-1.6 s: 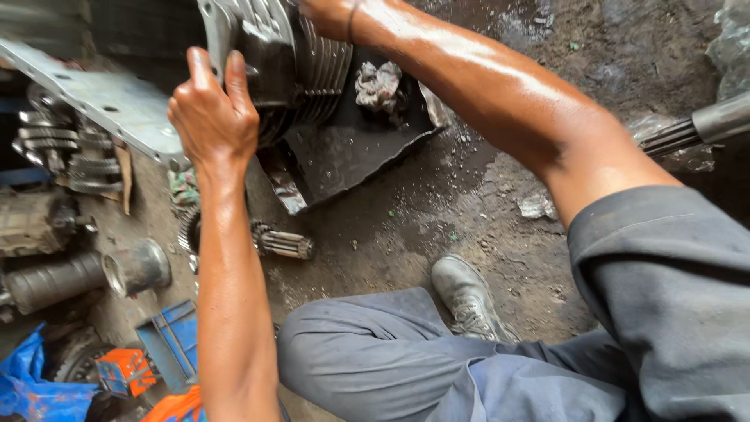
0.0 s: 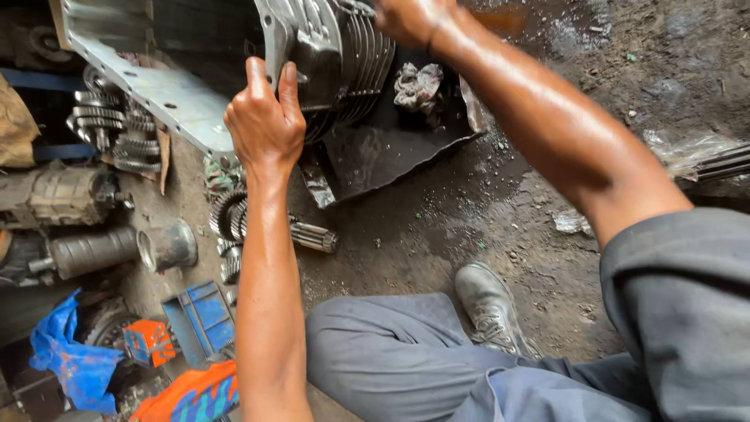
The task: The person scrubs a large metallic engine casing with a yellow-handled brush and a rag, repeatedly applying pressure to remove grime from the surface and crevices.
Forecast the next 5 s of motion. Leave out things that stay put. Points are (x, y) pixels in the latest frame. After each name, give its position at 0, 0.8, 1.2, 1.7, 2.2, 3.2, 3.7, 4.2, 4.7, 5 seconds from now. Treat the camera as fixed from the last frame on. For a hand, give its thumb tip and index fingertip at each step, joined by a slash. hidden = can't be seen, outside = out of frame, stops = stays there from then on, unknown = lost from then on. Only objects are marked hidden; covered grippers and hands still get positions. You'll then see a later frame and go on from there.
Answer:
large metal engine casing: (252, 61) (242, 67) (247, 65) (246, 70) (243, 69) (252, 122) (282, 144) (280, 141) (275, 138) (275, 138)
yellow-handled brush: (457, 20) (437, 15) hidden hidden hidden (411, 89) hidden hidden hidden hidden
left hand: (290, 70)/(270, 88) (285, 70)/(266, 85) (288, 68)/(269, 85) (285, 70)/(270, 86) (283, 81)/(265, 91) (270, 161)/(235, 163) (277, 162)/(252, 145) (279, 156)/(254, 143) stops
right hand: (384, 17)/(375, 9) (361, 37)/(369, 39) (332, 36)/(340, 39) (333, 25)/(342, 30) (337, 12)/(343, 18) (359, 93)/(356, 91) (350, 82)/(342, 86) (354, 73)/(361, 68) (338, 71)/(334, 78) (345, 50)/(346, 52)

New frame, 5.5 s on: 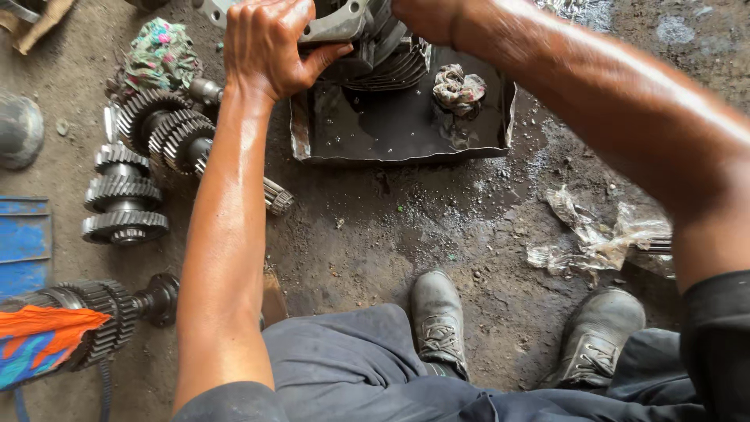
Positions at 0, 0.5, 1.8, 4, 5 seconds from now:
large metal engine casing: (342, 33) (333, 26) (328, 20) (344, 43) (346, 37)
right hand: (417, 15)/(427, 20) (421, 4)/(424, 10) (418, 21)/(417, 18) (424, 70)/(418, 64) (433, 54)/(424, 58)

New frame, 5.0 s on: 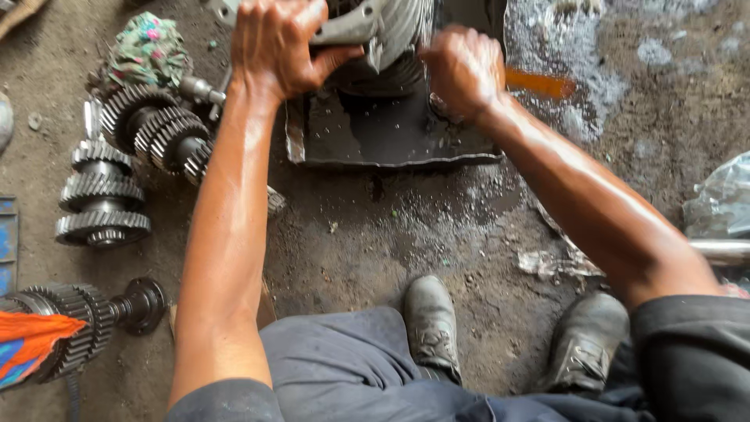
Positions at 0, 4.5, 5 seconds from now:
yellow-handled brush: (504, 76) (487, 127) (471, 127)
right hand: (431, 61)/(421, 64) (419, 92)/(426, 101) (413, 95)/(419, 99)

